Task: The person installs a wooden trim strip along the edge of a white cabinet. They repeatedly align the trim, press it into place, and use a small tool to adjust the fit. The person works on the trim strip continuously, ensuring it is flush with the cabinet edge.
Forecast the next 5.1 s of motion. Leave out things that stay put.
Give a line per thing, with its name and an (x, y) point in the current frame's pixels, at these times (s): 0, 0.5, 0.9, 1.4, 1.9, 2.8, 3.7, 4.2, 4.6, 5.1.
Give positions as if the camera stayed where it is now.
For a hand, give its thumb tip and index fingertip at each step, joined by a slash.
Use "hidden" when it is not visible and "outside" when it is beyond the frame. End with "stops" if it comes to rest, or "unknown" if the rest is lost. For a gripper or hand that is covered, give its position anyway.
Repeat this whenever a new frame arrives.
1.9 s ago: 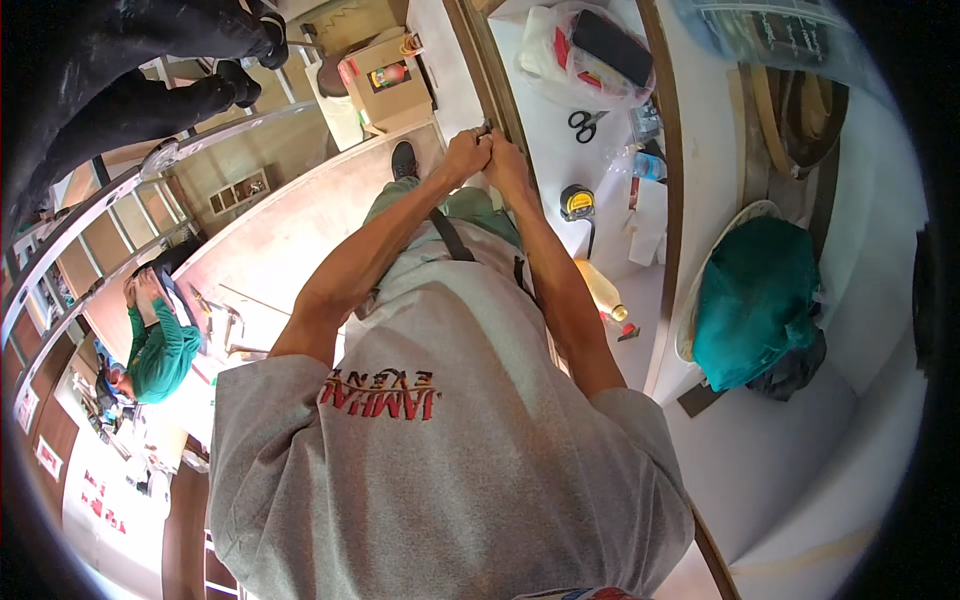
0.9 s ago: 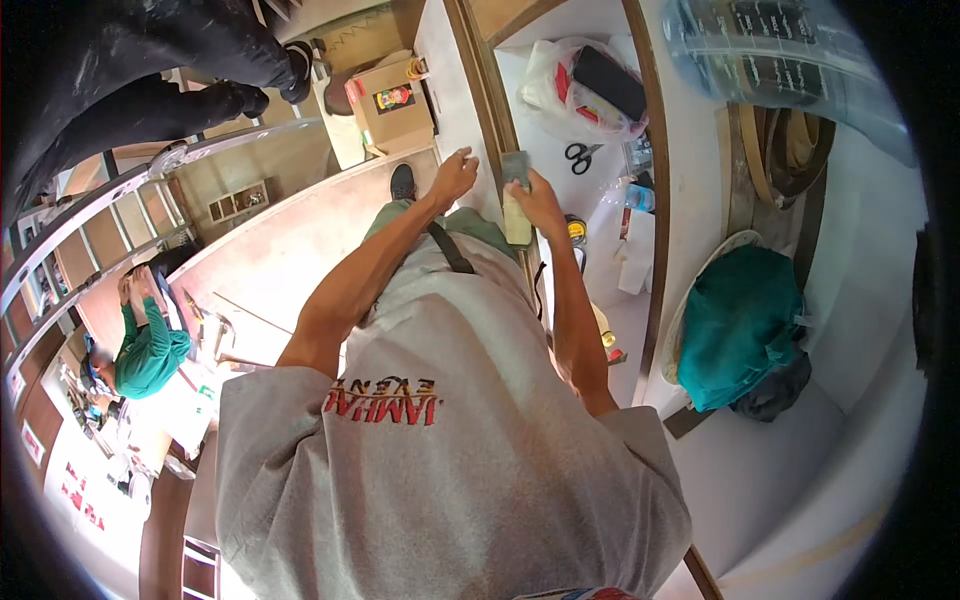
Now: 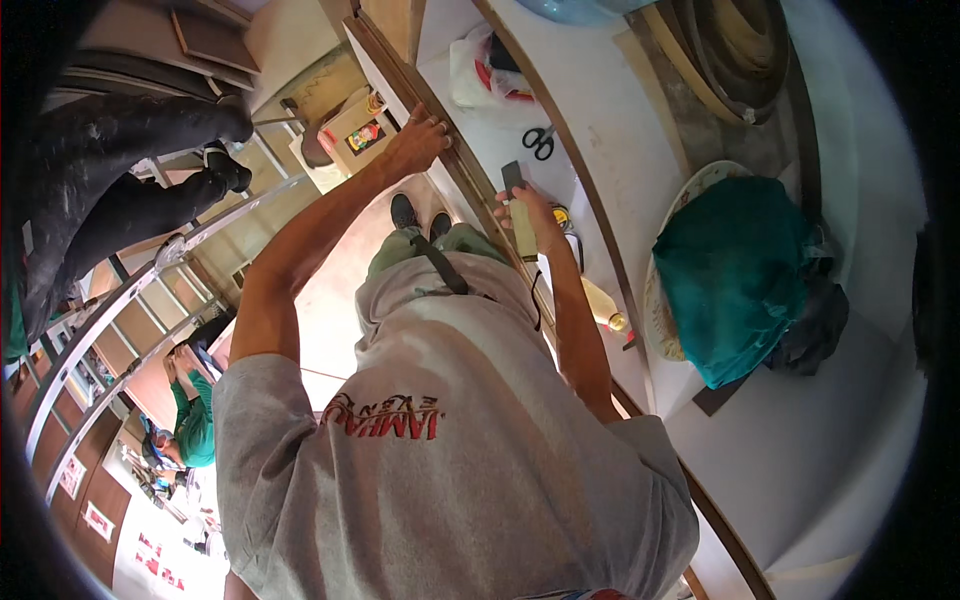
flat gray-tipped sanding stick: (519, 207) (485, 183) (485, 185) (474, 183) (475, 178) stops
left hand: (432, 146)/(443, 143) (430, 162)/(449, 156) (448, 171)/(457, 168) (438, 153)/(416, 133) (447, 159)/(428, 138) (450, 160)/(431, 138) stops
right hand: (513, 190)/(508, 184) (483, 186)/(485, 166) (488, 192)/(493, 183) (481, 189)/(483, 180) (486, 185)/(484, 175) (485, 188)/(482, 179) (481, 184)/(481, 173) (482, 176)/(477, 167) (487, 181)/(481, 172) (485, 181)/(483, 174)

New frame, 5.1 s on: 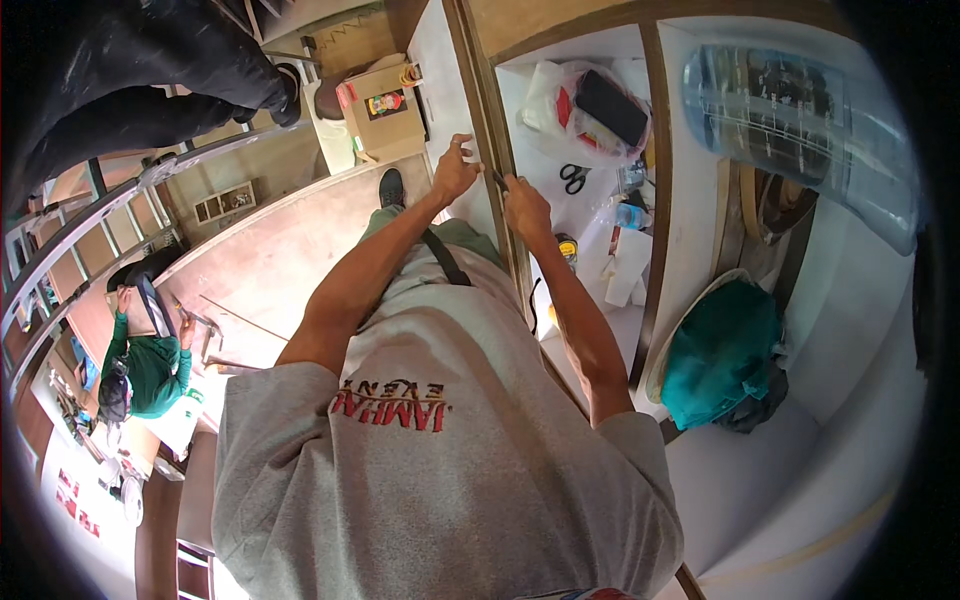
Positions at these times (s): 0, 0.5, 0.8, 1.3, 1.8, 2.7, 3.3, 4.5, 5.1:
flat gray-tipped sanding stick: (501, 183) (500, 180) (499, 174) (496, 169) (495, 164) (495, 155) (495, 149) (531, 211) (531, 229)
left hand: (482, 166)/(468, 139) (482, 164)/(468, 137) (482, 164)/(469, 137) (482, 162)/(468, 136) (482, 162)/(468, 134) (484, 165)/(469, 138) (484, 163)/(469, 137) (477, 138)/(481, 130) (477, 131)/(474, 124)
right hand: (511, 195)/(511, 186) (505, 189)/(506, 179) (505, 185)/(506, 176) (504, 179)/(504, 171) (501, 174)/(502, 163) (505, 170)/(505, 160) (503, 163)/(504, 152) (529, 217)/(540, 203) (529, 238)/(540, 224)

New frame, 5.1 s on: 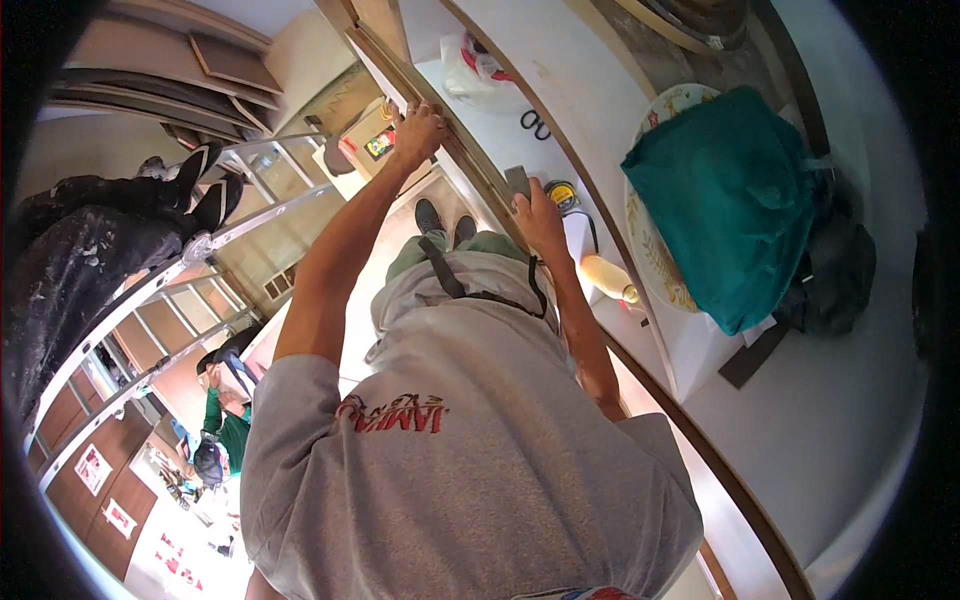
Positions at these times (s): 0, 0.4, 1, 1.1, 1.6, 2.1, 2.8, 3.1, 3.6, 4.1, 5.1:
flat gray-tipped sanding stick: (519, 189) (541, 215) (542, 213) (538, 216) (539, 220) (537, 223) (540, 212) (524, 212) (541, 209) (535, 222) hidden
left hand: (440, 126)/(436, 121) (443, 125)/(439, 122) (422, 115)/(420, 114) (430, 120)/(431, 116) (437, 125)/(433, 118) (440, 125)/(434, 120) (438, 130)/(438, 122) (447, 140)/(442, 134) (441, 141)/(422, 135) (444, 124)/(420, 126) (458, 152)/(445, 145)
right hand: (518, 198)/(528, 182) (540, 228)/(548, 214) (544, 230)/(552, 217) (542, 228)/(549, 218) (543, 233)/(552, 217) (540, 236)/(547, 220) (542, 224)/(549, 213) (526, 223)/(533, 211) (542, 221)/(551, 207) (535, 233)/(542, 225) (460, 149)/(467, 131)

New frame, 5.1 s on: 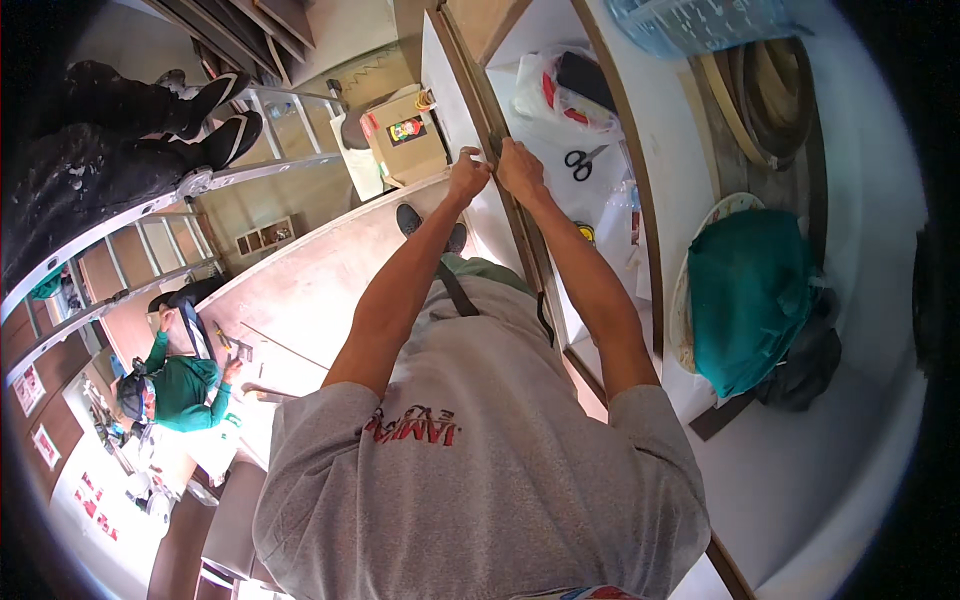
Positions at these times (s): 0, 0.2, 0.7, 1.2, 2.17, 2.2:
left hand: (489, 165)/(476, 154) (491, 168)/(477, 156) (496, 170)/(482, 158) (497, 171)/(484, 156) (477, 138)/(478, 132) (475, 138)/(476, 135)
right hand: (496, 164)/(508, 149) (492, 166)/(505, 152) (506, 163)/(515, 153) (498, 149)/(505, 145) (519, 166)/(528, 156) (519, 168)/(528, 158)

